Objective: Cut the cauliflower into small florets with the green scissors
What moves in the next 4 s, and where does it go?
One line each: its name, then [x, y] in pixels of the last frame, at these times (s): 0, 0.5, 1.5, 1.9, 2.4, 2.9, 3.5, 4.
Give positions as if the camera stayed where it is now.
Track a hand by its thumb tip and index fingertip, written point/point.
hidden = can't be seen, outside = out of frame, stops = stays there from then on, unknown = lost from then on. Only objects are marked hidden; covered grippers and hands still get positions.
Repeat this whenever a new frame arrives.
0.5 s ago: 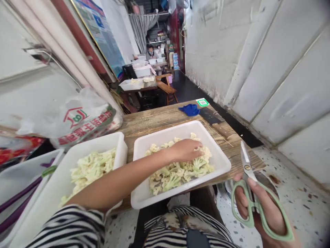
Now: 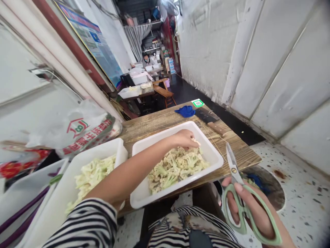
green-handled scissors: [239, 189] [186, 188] [187, 182] [190, 177] [184, 186] [179, 185] [180, 195] [180, 192]
cauliflower piece: [196, 143] [155, 146] [164, 149] [170, 149] [165, 146] [161, 148] [162, 151] [162, 151]
left hand: [199, 149]/[197, 143] [153, 153]/[155, 137] [169, 156]/[173, 148] [176, 151]/[171, 153] [162, 153]/[164, 139] [163, 158]/[160, 142] [162, 152]/[169, 142] [163, 151]/[170, 144]
right hand: [232, 181]/[221, 181] [179, 202]/[172, 189] [177, 184]/[184, 190] [174, 178]/[189, 187] [189, 178]/[176, 195] [179, 183]/[170, 195] [171, 197]/[179, 218] [171, 190]/[174, 206]

